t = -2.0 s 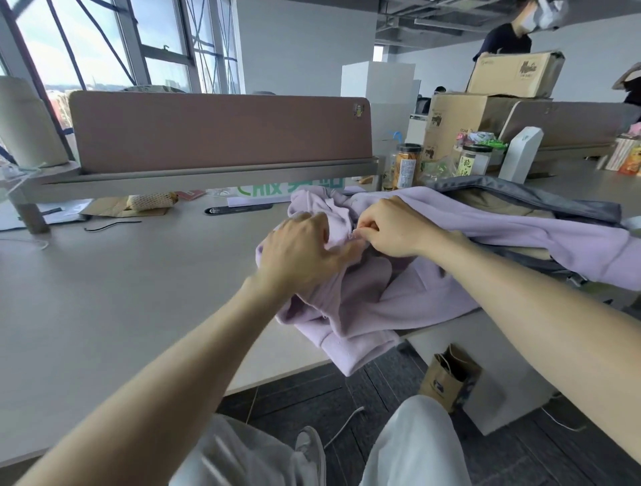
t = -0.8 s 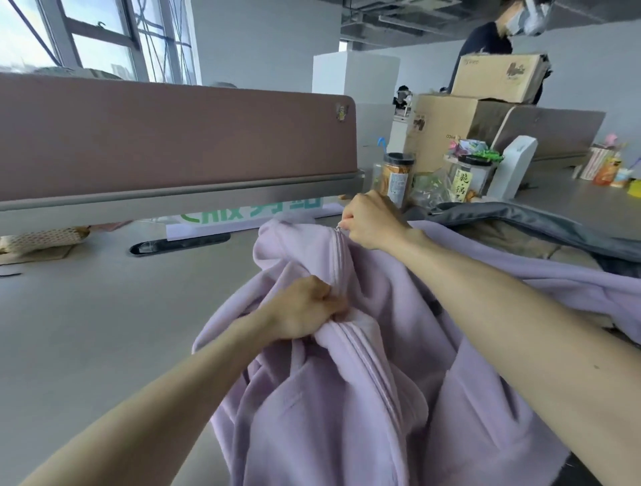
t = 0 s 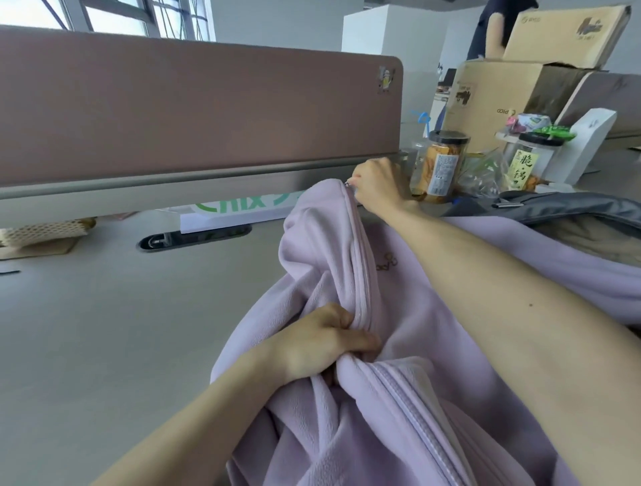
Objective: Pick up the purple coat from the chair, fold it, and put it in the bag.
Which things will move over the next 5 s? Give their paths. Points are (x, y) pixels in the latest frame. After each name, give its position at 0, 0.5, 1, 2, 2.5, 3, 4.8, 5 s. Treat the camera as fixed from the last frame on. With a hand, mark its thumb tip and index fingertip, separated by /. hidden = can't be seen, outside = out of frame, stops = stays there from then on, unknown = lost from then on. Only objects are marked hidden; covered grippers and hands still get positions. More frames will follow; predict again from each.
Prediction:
purple fleece jacket: (376, 351) (419, 389) (403, 418) outside outside outside (267, 422) (242, 436)
left hand: (378, 344)/(348, 363) (345, 284)/(322, 331) (217, 392)/(222, 392) outside unknown
right hand: (360, 184)/(361, 191) (417, 248)/(418, 241) (427, 441)/(394, 362) outside outside outside (1, 484)/(30, 385) outside

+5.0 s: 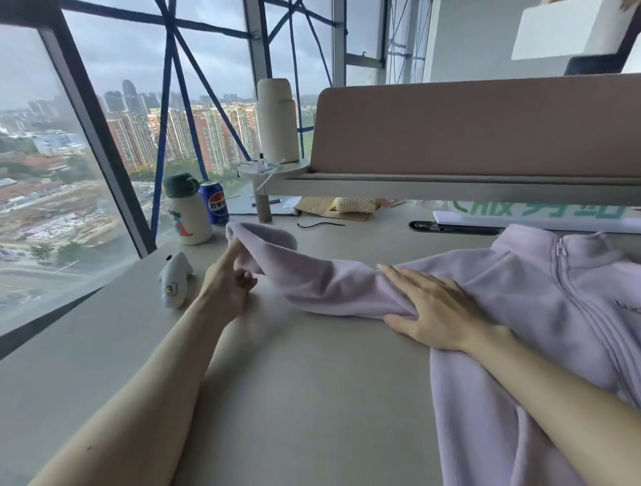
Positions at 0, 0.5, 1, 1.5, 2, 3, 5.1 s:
purple fleece jacket: (556, 351) (533, 341) (536, 338) (538, 340) (590, 367) (613, 397) (513, 389)
left hand: (253, 234)/(256, 249) (197, 236)/(211, 229) (232, 254)/(232, 251) (246, 248)/(250, 253) (253, 185)/(279, 187) (460, 271)/(410, 256) (594, 378)/(544, 300)
right hand: (386, 317)/(382, 263) (395, 306)/(398, 303) (391, 311)/(383, 286) (390, 319)/(377, 287) (401, 298)/(393, 279) outside outside

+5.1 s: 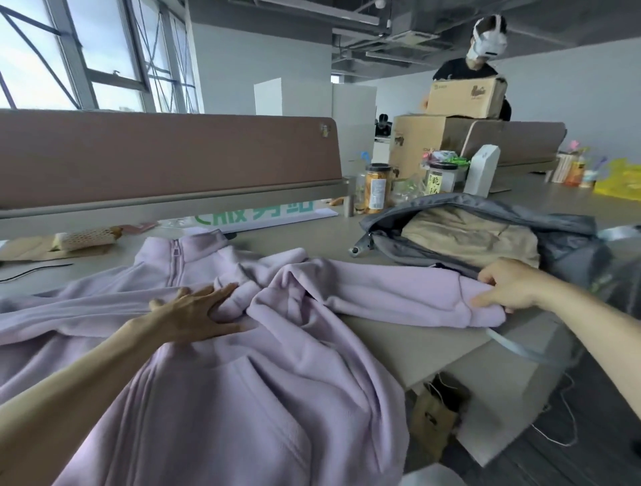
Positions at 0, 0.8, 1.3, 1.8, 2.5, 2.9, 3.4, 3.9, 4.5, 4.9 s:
purple fleece jacket: (210, 356) (197, 342) (169, 377) (167, 371) (230, 342) (246, 341) (237, 360) (228, 391) (223, 417) (205, 441)
left hand: (250, 322)/(236, 280) (196, 76)/(266, 120) (22, 266)/(42, 259) outside/(21, 240) (264, 259)/(245, 250) (271, 248)/(254, 250) (356, 331)/(350, 324) (339, 333)/(324, 318) (104, 394)/(83, 379) outside
right hand: (473, 305)/(494, 294) (255, 111)/(246, 87) (231, 304)/(240, 237) (285, 277)/(273, 259) (329, 278)/(328, 283) (348, 304)/(358, 288) (425, 356)/(417, 354) (411, 400)/(418, 361) (401, 367)/(400, 354) (250, 428)/(273, 365)

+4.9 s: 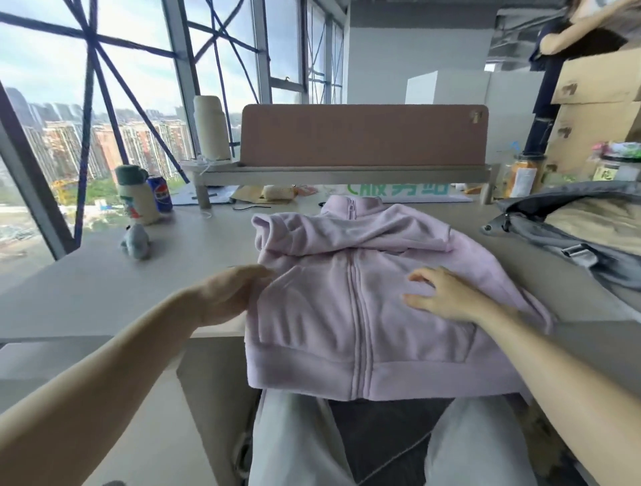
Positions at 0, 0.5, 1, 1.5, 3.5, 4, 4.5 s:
purple fleece jacket: (371, 296) (385, 297) (392, 288) (389, 296) hidden (366, 209) (358, 230)
left hand: (276, 277)/(288, 286) (284, 259)/(300, 259) (340, 306)/(335, 258) (280, 304)/(294, 281) unknown
right hand: (399, 297)/(409, 282) (326, 264)/(337, 276) (368, 260)/(355, 250) (341, 288)/(336, 273) unknown

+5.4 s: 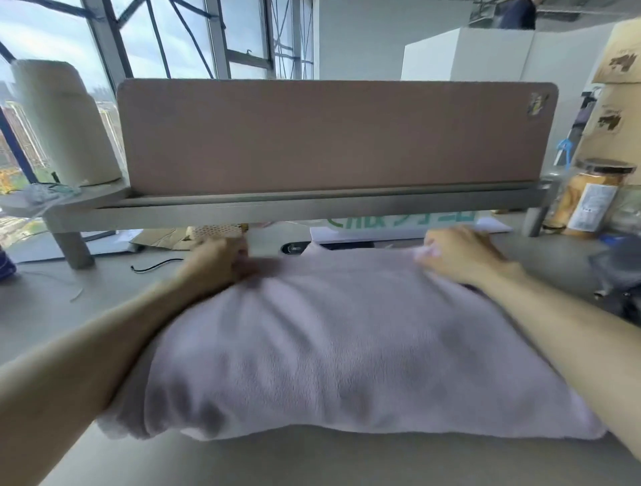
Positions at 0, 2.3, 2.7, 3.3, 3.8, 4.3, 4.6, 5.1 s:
purple fleece jacket: (351, 341) hidden (489, 417) (499, 425) (506, 440) (497, 427) (482, 352) (508, 308)

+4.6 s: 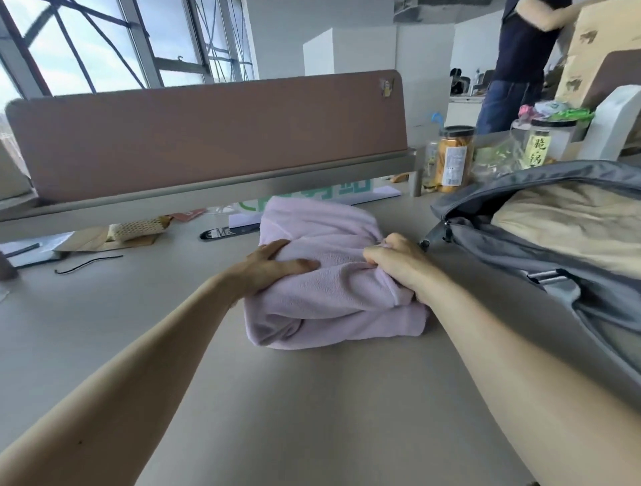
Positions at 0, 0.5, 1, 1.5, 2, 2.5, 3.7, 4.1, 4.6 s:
purple fleece jacket: (329, 278) (354, 245) (389, 277) (530, 178) outside (638, 152) outside outside outside
grey backpack: (551, 240) (551, 240) (551, 240) (551, 240) (551, 240) (551, 240) (581, 268) (587, 244) (606, 227)
left hand: (320, 265)/(298, 238) (338, 231)/(304, 221) (373, 312)/(315, 265) (508, 218)/(401, 175) outside/(575, 164) outside/(602, 155) outside/(614, 152) outside/(631, 141) outside
right hand: (368, 256)/(374, 254) (390, 241)/(399, 231) (466, 312)/(484, 285) (620, 208)/outside outside outside outside/(637, 179) (626, 99)/(636, 121) outside/(631, 86)

